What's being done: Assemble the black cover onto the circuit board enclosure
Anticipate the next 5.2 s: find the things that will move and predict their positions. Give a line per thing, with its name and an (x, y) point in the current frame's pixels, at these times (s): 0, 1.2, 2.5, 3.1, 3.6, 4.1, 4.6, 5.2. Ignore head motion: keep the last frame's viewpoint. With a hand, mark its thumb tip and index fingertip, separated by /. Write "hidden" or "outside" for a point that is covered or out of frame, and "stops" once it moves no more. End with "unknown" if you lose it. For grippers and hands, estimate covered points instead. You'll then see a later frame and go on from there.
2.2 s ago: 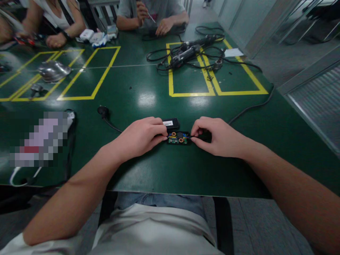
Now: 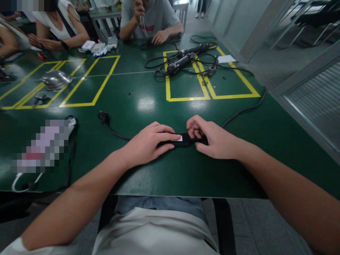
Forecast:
black cover with white label: (180, 140) (165, 127) (166, 126) (178, 139) (167, 125) (168, 129) stops
left hand: (173, 145)/(181, 140) (161, 132)/(160, 129) (162, 129)/(169, 124) (169, 146)/(180, 141) (163, 132)/(165, 126) (163, 142)/(161, 142) (163, 140)/(162, 142) (160, 133)/(168, 129)
right hand: (197, 147)/(189, 132) (187, 143)/(188, 136) (189, 141)/(188, 139) (193, 145)/(186, 130) (189, 143)/(187, 133) (186, 142)/(186, 142) (189, 141)/(189, 141) (190, 141)/(188, 140)

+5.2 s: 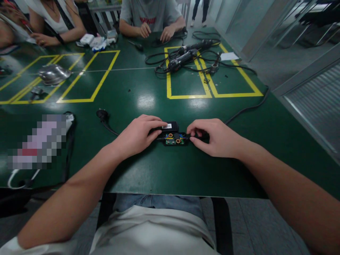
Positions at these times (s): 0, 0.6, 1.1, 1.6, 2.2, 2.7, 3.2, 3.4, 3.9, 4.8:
black cover with white label: (168, 127) (172, 123) (180, 128) (177, 138) (177, 138) (177, 138) (176, 138) (176, 138) stops
left hand: (160, 131)/(168, 127) (163, 129)/(169, 123) (169, 136)/(176, 120) (167, 144)/(174, 140) (166, 146)/(175, 137) (167, 146)/(175, 137) (166, 145)/(175, 137) (167, 145)/(175, 137) (167, 145)/(175, 137) (168, 142)/(176, 134)
right hand: (190, 140)/(188, 138) (187, 140)/(182, 122) (201, 134)/(184, 113) (193, 137)/(182, 117) (183, 146)/(184, 138) (183, 146)/(185, 137) (184, 145)/(185, 137) (183, 146)/(185, 138) (184, 145)/(184, 137) (184, 143)/(184, 134)

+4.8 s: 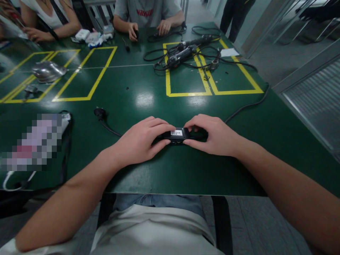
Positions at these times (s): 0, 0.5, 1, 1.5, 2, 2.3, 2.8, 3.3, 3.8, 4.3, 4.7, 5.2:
black cover with white label: (177, 134) (167, 126) (168, 126) (168, 126) (168, 126) (168, 126) (168, 126) (172, 119) (176, 137) (167, 126) stops
left hand: (168, 140)/(176, 133) (159, 130)/(163, 127) (163, 140)/(160, 142) (164, 137)/(163, 138) (163, 139)/(162, 142) (161, 138)/(164, 141) (161, 130)/(171, 127) (165, 128)/(170, 117) (170, 144)/(176, 136) (159, 129)/(161, 129) (163, 139)/(160, 141) (163, 140)/(162, 141)
right hand: (184, 142)/(183, 133) (187, 139)/(188, 137) (187, 139)/(188, 139) (191, 136)/(192, 137) (188, 139)/(191, 141) (190, 139)/(193, 141) (191, 140)/(193, 139) (197, 135)/(191, 125) (194, 133)/(188, 128) (188, 139)/(191, 138) (187, 139)/(188, 140) (190, 138)/(190, 140)

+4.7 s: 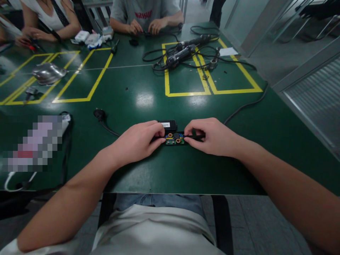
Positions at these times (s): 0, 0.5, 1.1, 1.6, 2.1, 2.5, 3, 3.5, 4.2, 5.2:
black cover with white label: (166, 126) (166, 126) (164, 125) (176, 136) (175, 136) (167, 123) stops
left hand: (162, 139)/(159, 141) (163, 139)/(161, 141) (159, 129)/(165, 125) (169, 143)/(175, 138) (168, 143)/(175, 132) (161, 129)/(163, 122) (162, 140)/(159, 142) (162, 138)/(161, 141) stops
right hand: (186, 139)/(187, 140) (189, 138)/(189, 139) (188, 138)/(190, 138) (194, 133)/(190, 131) (192, 138)/(188, 134) (192, 140)/(190, 132) (187, 140)/(189, 139) stops

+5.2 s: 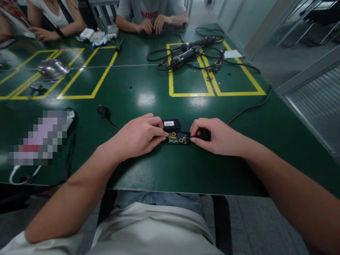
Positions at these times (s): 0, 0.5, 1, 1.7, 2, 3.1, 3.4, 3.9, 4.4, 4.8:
black cover with white label: (169, 124) (171, 125) (172, 122) (180, 136) (179, 136) (170, 124) (170, 124) (168, 121) (178, 135) (177, 136)
left hand: (164, 137)/(165, 140) (166, 127)/(171, 128) (166, 127)/(172, 118) (171, 141)/(180, 136) (171, 142)/(179, 136) (162, 136)/(162, 138) (162, 139)/(162, 140) (164, 126)/(169, 119) (170, 141)/(179, 136) (170, 143)/(177, 138)
right hand: (191, 140)/(193, 139) (192, 139)/(194, 139) (198, 139)/(192, 127) (200, 141)/(191, 129) (200, 141)/(191, 131) (190, 138)/(191, 139) (191, 139)/(192, 141) (195, 141)/(192, 134) stops

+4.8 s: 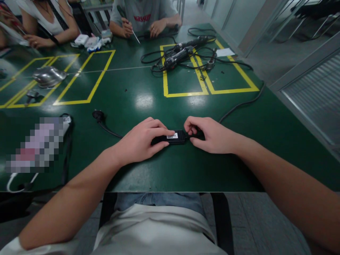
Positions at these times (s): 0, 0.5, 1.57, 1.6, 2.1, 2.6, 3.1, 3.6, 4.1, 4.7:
black cover with white label: (173, 136) (164, 122) (165, 123) (165, 123) (173, 131) (173, 136) (164, 123) stops
left hand: (167, 143)/(174, 137) (159, 128)/(160, 125) (160, 133)/(162, 134) (160, 130)/(163, 131) (166, 139)/(174, 129) (165, 144)/(173, 138) (157, 129)/(159, 124) (160, 137)/(160, 138) (158, 136)/(161, 137) (161, 127)/(165, 121)
right hand: (192, 141)/(190, 135) (185, 140)/(186, 136) (186, 139)/(189, 139) (186, 139)/(189, 139) (195, 140)/(191, 134) (194, 141)/(190, 135) (187, 140)/(188, 136) (184, 138)/(186, 138) (188, 137)/(189, 138) (190, 139)/(190, 136)

